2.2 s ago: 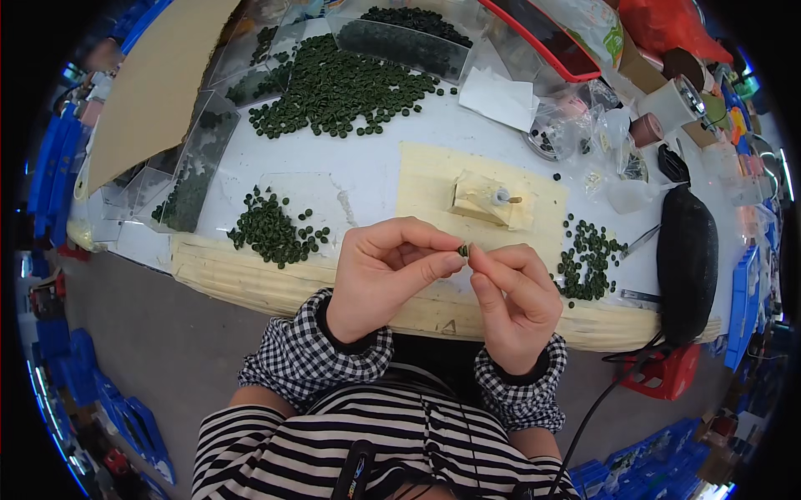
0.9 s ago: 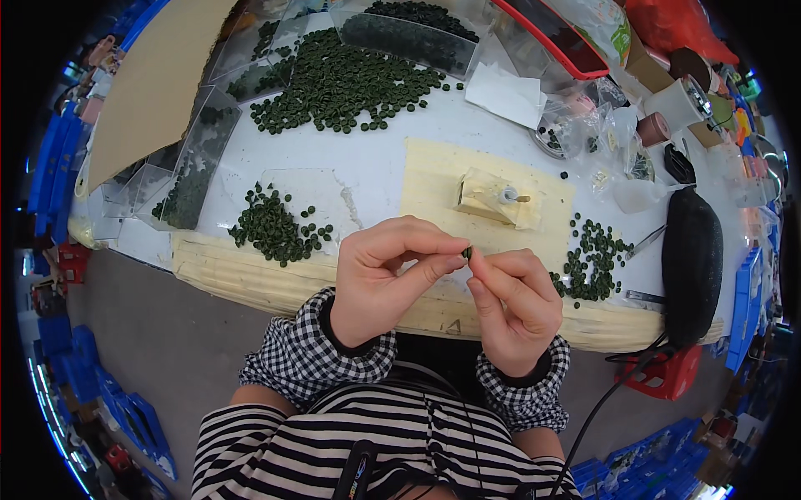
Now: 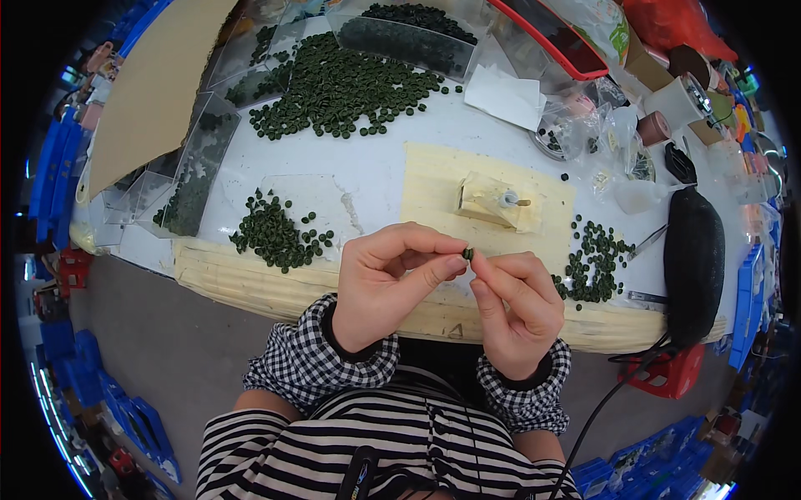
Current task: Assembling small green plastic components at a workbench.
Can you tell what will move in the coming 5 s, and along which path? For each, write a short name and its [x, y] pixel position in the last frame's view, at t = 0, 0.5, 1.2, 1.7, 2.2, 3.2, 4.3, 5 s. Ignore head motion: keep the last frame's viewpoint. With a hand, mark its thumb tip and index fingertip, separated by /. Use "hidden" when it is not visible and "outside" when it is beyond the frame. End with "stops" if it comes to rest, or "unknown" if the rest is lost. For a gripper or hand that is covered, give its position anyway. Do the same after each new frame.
thin glue applicator stick: [523, 203] [523, 203] [523, 203] [520, 238] [502, 233] [521, 189] stops
small green plastic component: [468, 254] [465, 254] [460, 227] [459, 239] [457, 238] [453, 234] [462, 240] [462, 237]
left hand: [452, 268]/[461, 247] [451, 267]/[458, 247] [443, 228]/[464, 217] [440, 238]/[463, 228] unknown

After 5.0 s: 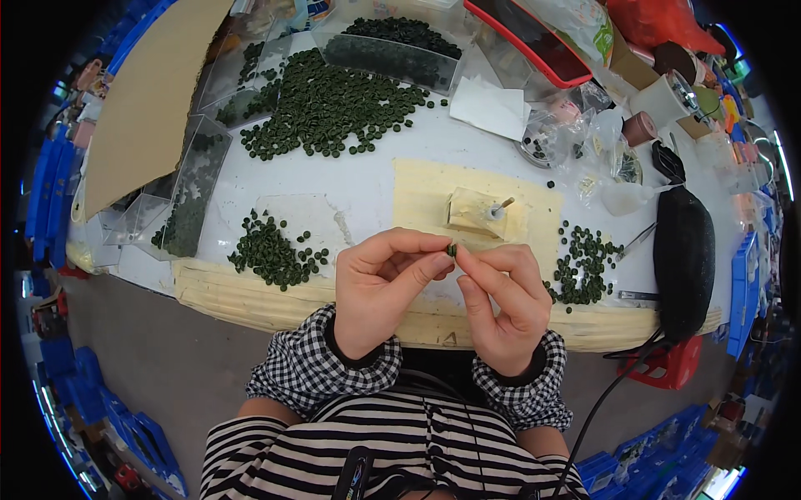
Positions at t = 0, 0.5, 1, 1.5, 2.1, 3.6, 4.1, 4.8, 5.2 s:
small green plastic component: [452, 250] [451, 249] [454, 254] [454, 258] [458, 256] [416, 251] hidden hidden hidden
left hand: [439, 262]/[445, 240] [439, 264]/[445, 241] [441, 269]/[448, 246] [441, 272]/[449, 253] [445, 270]/[453, 250] [303, 233]/[300, 226] [448, 275]/[463, 256] [449, 274]/[459, 248] [453, 287]/[460, 264]
right hand: [458, 279]/[461, 248] [459, 280]/[462, 250] [460, 280]/[461, 251] [457, 285]/[460, 255] [465, 280]/[468, 255] [495, 287]/[504, 283] [487, 279]/[497, 271] [477, 278]/[480, 260] [471, 278]/[478, 268]

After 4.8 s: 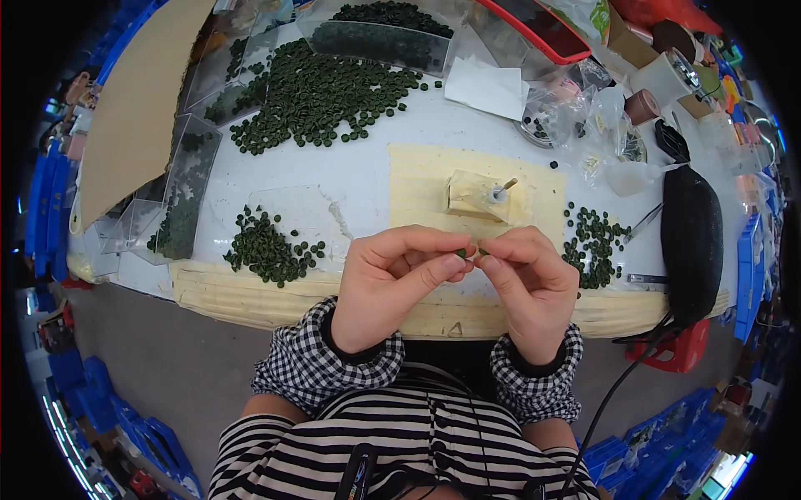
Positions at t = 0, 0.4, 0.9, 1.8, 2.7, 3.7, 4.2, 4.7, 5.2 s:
small green plastic component: [461, 254] [470, 258] [465, 257] [460, 254] [460, 256] [459, 258] [459, 257] [456, 245] [450, 241]
left hand: [451, 263]/[460, 235] [455, 275]/[462, 251] [451, 274]/[458, 251] [444, 266]/[454, 245] [444, 267]/[454, 247] [444, 270]/[452, 252] [444, 269]/[451, 251] [439, 255]/[446, 236] [434, 250]/[438, 232]
right hand: [480, 265]/[483, 246] [474, 266]/[481, 254] [473, 268]/[476, 251] [469, 280]/[464, 253] [471, 283]/[464, 255] [467, 283]/[463, 258] [467, 283]/[464, 257] [613, 351]/[598, 321] unknown

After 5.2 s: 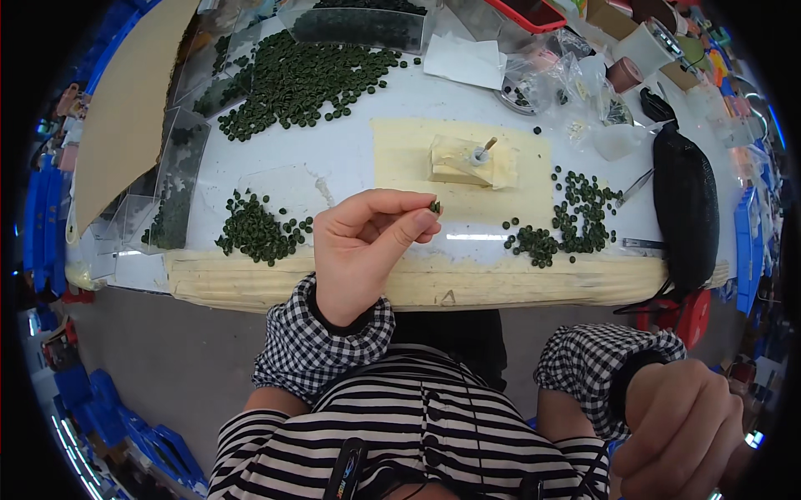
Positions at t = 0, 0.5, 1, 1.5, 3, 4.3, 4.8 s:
thin glue applicator stick: [489, 144] [489, 144] [489, 144] [489, 144] [475, 174] [489, 150] [489, 150]
small green plastic component: [436, 206] [430, 208] [435, 207] [425, 186] [422, 194] [437, 203] [443, 199]
left hand: [419, 217]/[423, 199] [420, 221]/[424, 200] [421, 219]/[425, 197] [403, 197]/[418, 179] [405, 200]/[423, 186] [426, 219]/[431, 193] [424, 213]/[427, 193]

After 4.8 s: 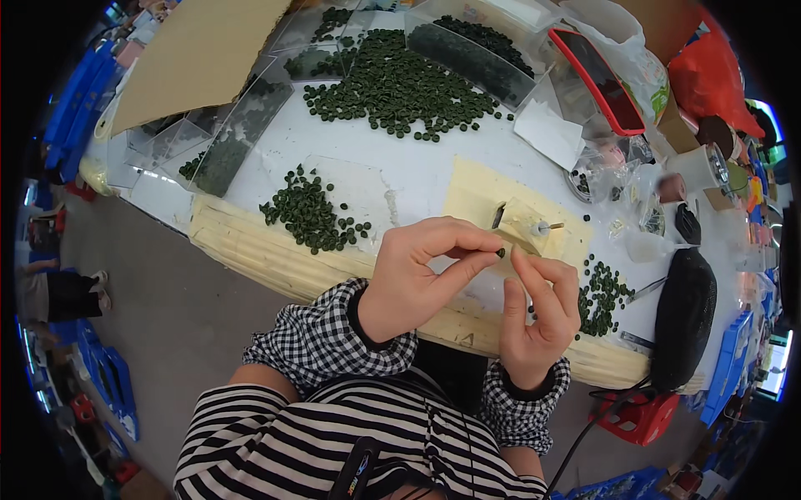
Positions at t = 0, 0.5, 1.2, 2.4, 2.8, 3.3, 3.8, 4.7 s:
small green plastic component: [501, 252] [430, 238] hidden [461, 237] [463, 233] [462, 242] [470, 268] [474, 286]
left hand: [480, 259]/[489, 242] [407, 234]/[416, 224] [418, 255]/[428, 237] [436, 238]/[466, 221] [439, 233]/[468, 219] [440, 241]/[461, 230] [447, 274]/[466, 255] [458, 290]/[470, 275]
right hand: [509, 280]/[517, 253] [535, 292]/[541, 286] [518, 293]/[524, 286] [512, 290]/[520, 286] [514, 290]/[521, 287] [516, 292]/[526, 283] [474, 283]/[491, 265] [477, 288]/[489, 279]

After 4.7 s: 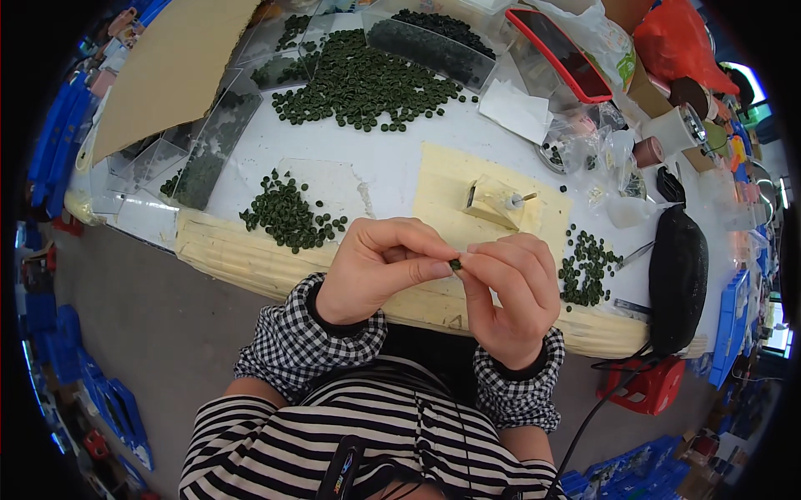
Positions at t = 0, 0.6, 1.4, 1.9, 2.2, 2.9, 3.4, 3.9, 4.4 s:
small green plastic component: [454, 265] [456, 262] [457, 259] [459, 272] [459, 275] [452, 255] [453, 256] [460, 252] [462, 250]
left hand: [439, 272]/[449, 255] [440, 268]/[453, 249] [440, 263]/[453, 248] [441, 273]/[456, 259] [440, 276]/[455, 263] [438, 246]/[456, 242] [438, 246]/[456, 242] [437, 252]/[457, 240] [440, 258]/[459, 238]
right hand: [458, 267]/[468, 255] [459, 264]/[468, 253] [457, 263]/[468, 255] [455, 275]/[469, 277] [454, 278]/[467, 281] [449, 262]/[465, 259] [451, 263]/[465, 257] [455, 258]/[474, 243] [460, 251]/[472, 241]

